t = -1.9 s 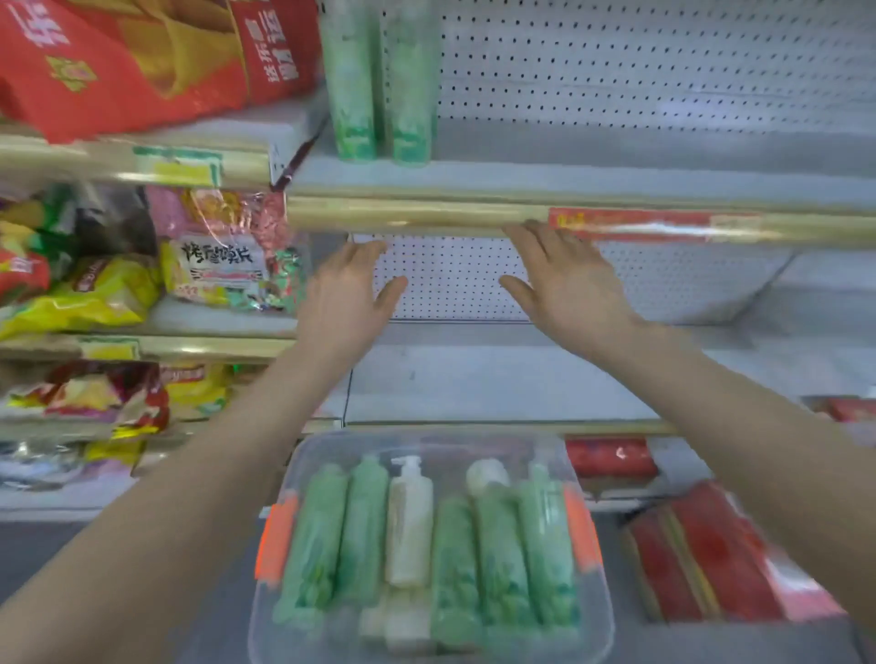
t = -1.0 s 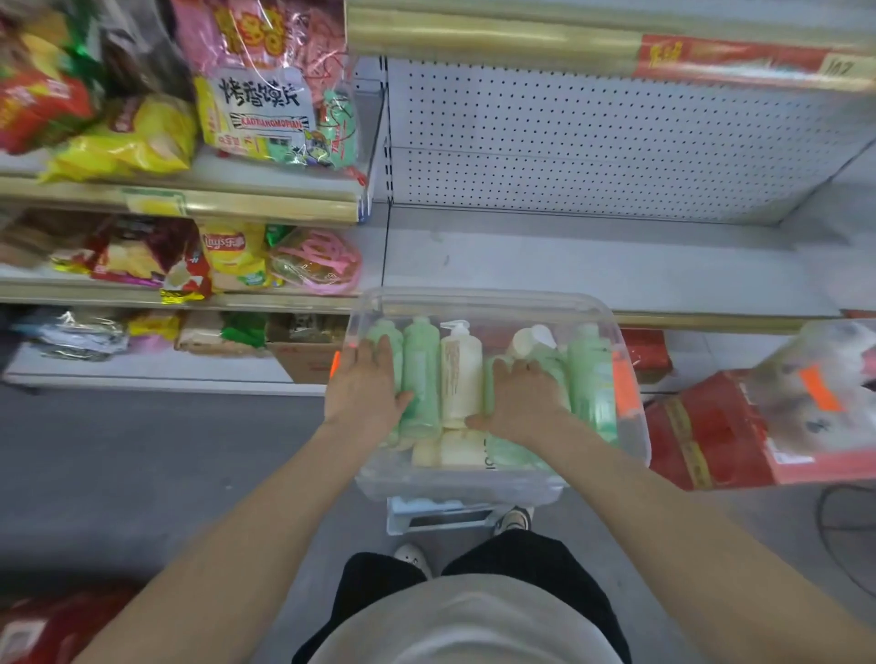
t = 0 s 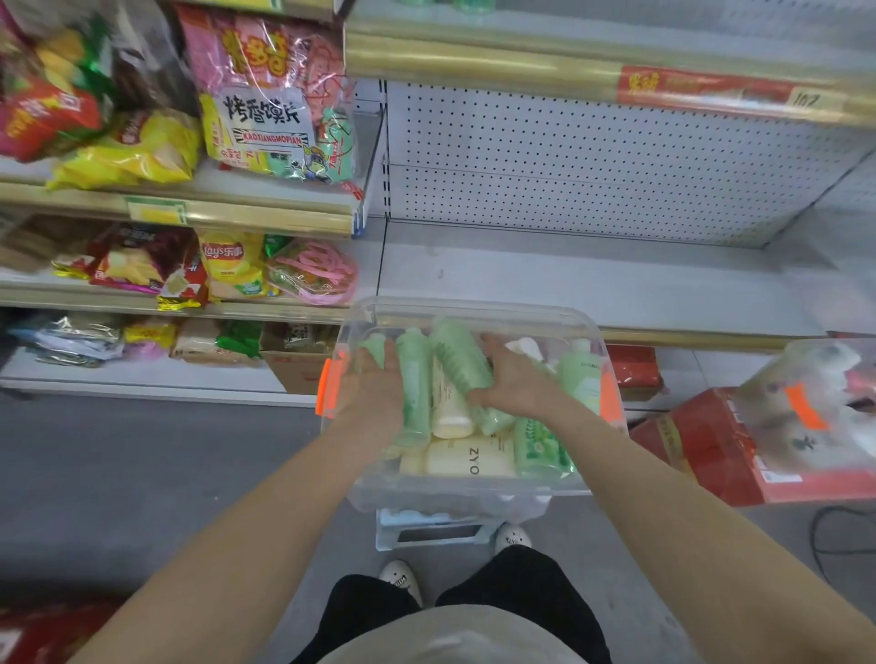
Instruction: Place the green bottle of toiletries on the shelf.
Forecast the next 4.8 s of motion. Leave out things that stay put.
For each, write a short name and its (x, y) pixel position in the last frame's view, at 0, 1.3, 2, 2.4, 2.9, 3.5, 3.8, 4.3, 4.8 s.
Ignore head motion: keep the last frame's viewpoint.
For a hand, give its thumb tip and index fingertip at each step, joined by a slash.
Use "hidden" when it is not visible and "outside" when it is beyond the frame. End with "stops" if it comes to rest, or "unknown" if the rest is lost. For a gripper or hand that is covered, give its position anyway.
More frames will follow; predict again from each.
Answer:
green toiletry bottle: (374, 376) (403, 405) (428, 268) (471, 58) outside outside outside outside outside
green toiletry bottle: (469, 372) (491, 376) (555, 236) (639, 4) outside outside outside outside outside
left hand: (378, 406)/(384, 336) (422, 407)/(395, 399) (448, 280)/(424, 244) (499, 69)/(459, 20) outside outside outside outside outside
right hand: (466, 399)/(481, 340) (470, 356)/(495, 347) (533, 228)/(562, 204) (610, 7)/outside outside outside outside outside outside

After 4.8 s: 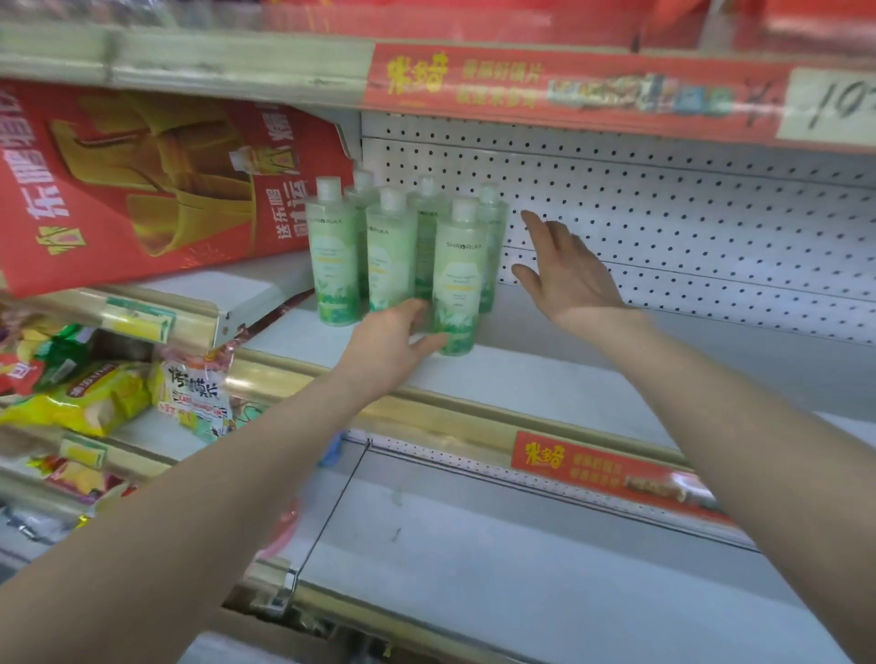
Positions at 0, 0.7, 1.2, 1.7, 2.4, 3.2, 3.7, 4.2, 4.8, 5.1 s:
green toiletry bottle: outside outside outside outside outside (233, 347) (276, 291) (399, 285) (440, 304) (487, 306)
green toiletry bottle: outside outside outside outside outside (225, 383) (307, 301) (521, 293) (539, 253) (548, 251)
left hand: (444, 335)/(427, 309) (235, 624)/(249, 546) outside outside outside (249, 393)/(242, 305) (292, 330)/(272, 260) (419, 323)/(383, 247) (457, 337)/(421, 272) (502, 341)/(464, 275)
right hand: (518, 263)/(529, 210) (382, 658)/(424, 561) outside outside outside (361, 293)/(427, 263) (399, 256)/(459, 233) (536, 260)/(585, 241) (512, 246)/(549, 197) (534, 248)/(556, 198)

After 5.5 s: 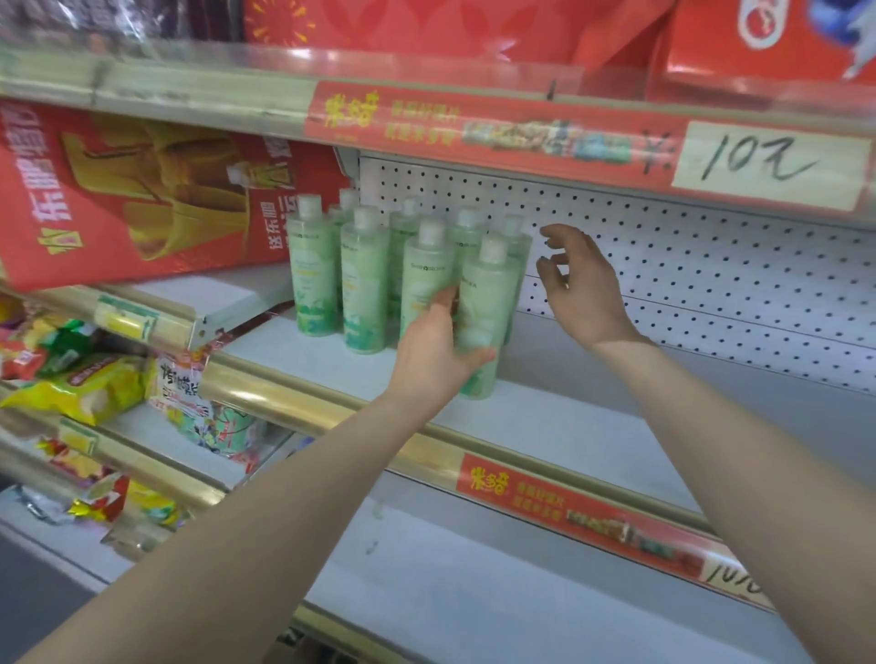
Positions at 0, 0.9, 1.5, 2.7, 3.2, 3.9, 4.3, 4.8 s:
green toiletry bottle: (427, 274) (420, 295) (420, 298) hidden hidden (423, 278) stops
green toiletry bottle: (483, 318) (482, 306) (481, 306) hidden hidden (464, 295) stops
left hand: (495, 352)/(461, 293) (433, 346)/(398, 321) (412, 358)/(388, 331) outside outside outside outside outside
right hand: (548, 260)/(544, 231) (484, 275)/(497, 247) (477, 271)/(507, 238) outside outside outside outside outside

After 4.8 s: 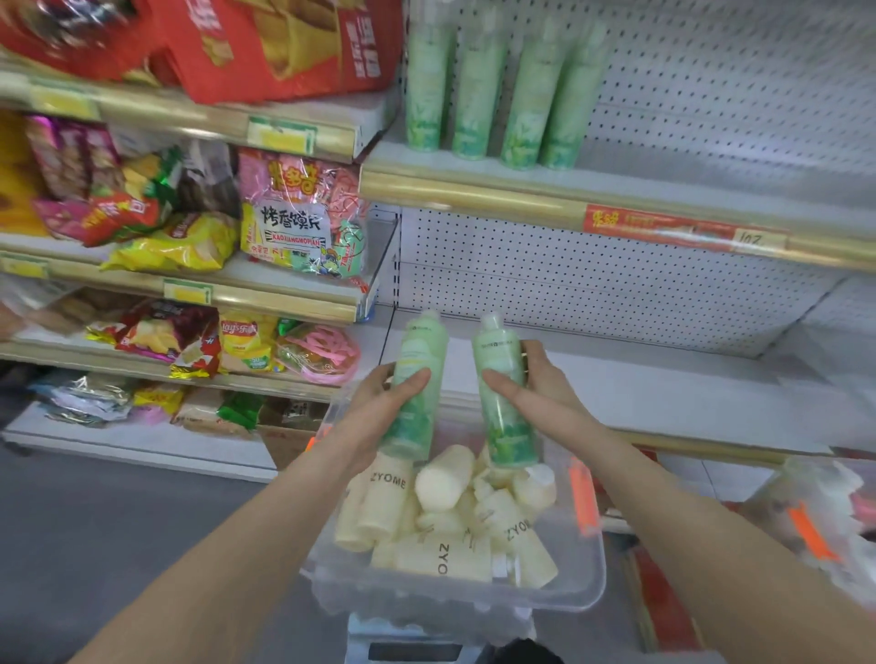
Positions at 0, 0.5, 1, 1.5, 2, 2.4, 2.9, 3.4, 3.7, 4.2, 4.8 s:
green toiletry bottle: (575, 99) (575, 99) (575, 99) (575, 99) (575, 99) (575, 99) (582, 103) (540, 107) (538, 110) (530, 116) (526, 119)
green toiletry bottle: (614, 45) (614, 45) (614, 45) (614, 45) (614, 45) (614, 45) (614, 45) (614, 45) (614, 45) (576, 91) (560, 80)
green toiletry bottle: (415, 387) (408, 172) (420, 81) (419, 92) stops
green toiletry bottle: (504, 392) (526, 153) (502, 74) (479, 94) (482, 99) (482, 99) (477, 105) (481, 101) stops
left hand: (428, 374)/(412, 369) (428, 178)/(403, 157) (440, 94)/(412, 63) (435, 105)/(405, 78) (423, 132)/(395, 98) (484, 149)/(448, 110) (482, 156)/(453, 132) (493, 158)/(473, 127) (545, 153)/(517, 122) (545, 156)/(517, 130) (546, 157)/(516, 123)
right hand: (484, 372)/(508, 356) (507, 130)/(538, 91) (492, 58)/(531, 2) (469, 86)/(507, 33) (505, 99)/(527, 43) (587, 98)/(630, 65) (576, 108)/(598, 104) (529, 112)/(557, 99) (597, 85)/(601, 81) (563, 112)/(581, 100) (550, 104)/(560, 97)

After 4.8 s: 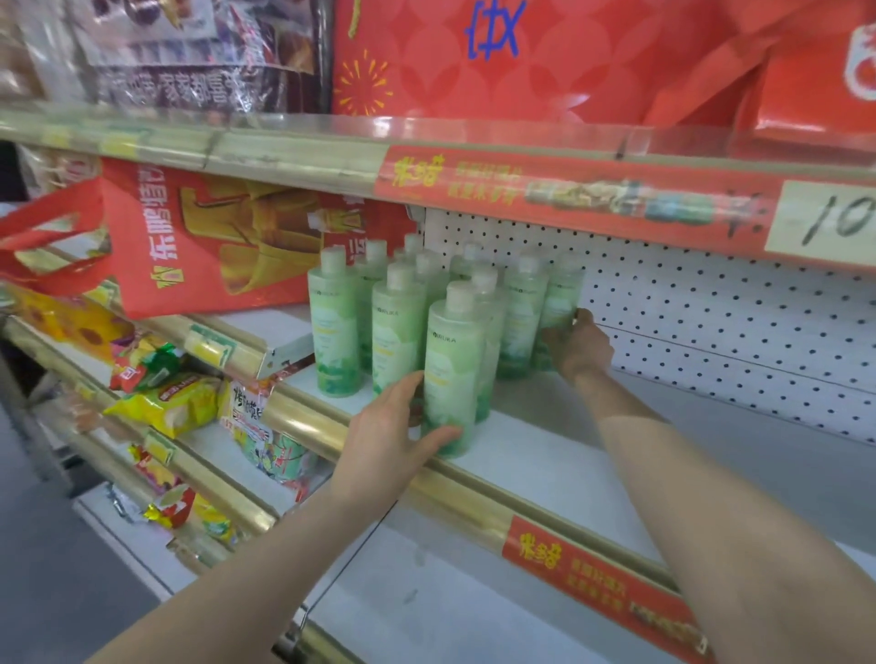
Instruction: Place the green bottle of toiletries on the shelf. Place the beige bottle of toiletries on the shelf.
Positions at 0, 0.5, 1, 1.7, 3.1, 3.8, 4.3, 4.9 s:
beige pump bottle: hidden hidden outside outside outside (394, 590) (547, 442) (591, 383)
beige pump bottle: hidden hidden outside outside outside (584, 441) (587, 361) (607, 346)
left hand: (461, 427)/(434, 374) (448, 437)/(421, 380) (395, 607)/(395, 511) outside outside (445, 564)/(448, 486) (555, 437)/(537, 406) (586, 400)/(571, 362)
right hand: (547, 333)/(569, 324) (580, 403)/(597, 357) (541, 659)/(579, 560) outside outside (554, 382)/(608, 359) (561, 329)/(604, 317) (599, 329)/(613, 304)

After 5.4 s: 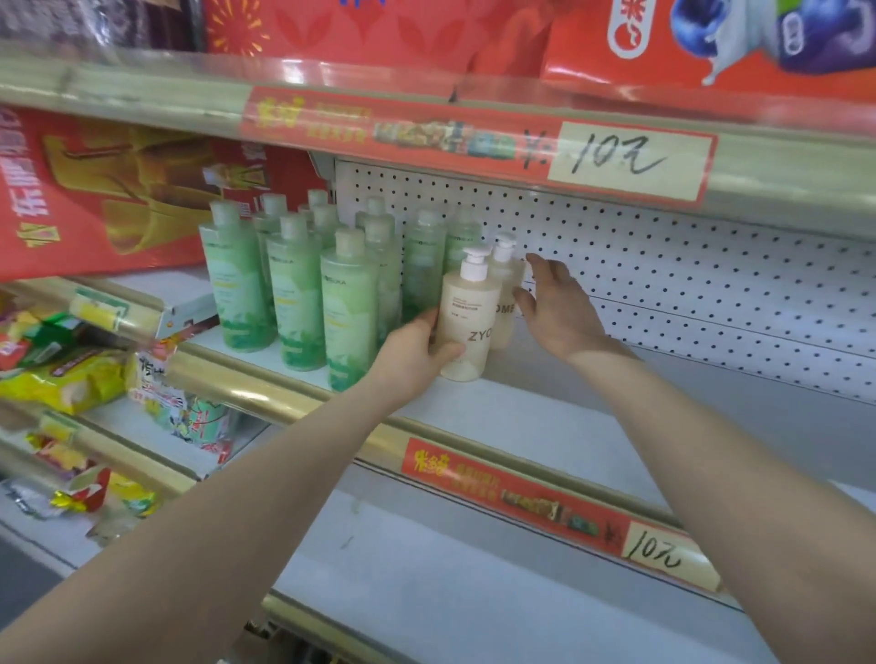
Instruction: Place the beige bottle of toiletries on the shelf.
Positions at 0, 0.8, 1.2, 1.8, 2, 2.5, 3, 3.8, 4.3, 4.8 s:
beige pump bottle: (467, 319) (480, 305) stops
beige pump bottle: outside outside outside outside outside outside (290, 573) (457, 350) (447, 342) (440, 346)
beige pump bottle: outside outside outside outside outside outside outside (543, 455) (599, 391) (577, 330)
left hand: (460, 347)/(447, 316) (171, 607)/(197, 530) outside outside outside outside outside (447, 412)/(419, 348) (459, 388)/(433, 327) (460, 383)/(424, 327)
right hand: (519, 288)/(530, 256) (279, 640)/(322, 550) outside outside outside outside outside (546, 410)/(591, 381) (584, 369)/(624, 349) (557, 323)/(601, 307)

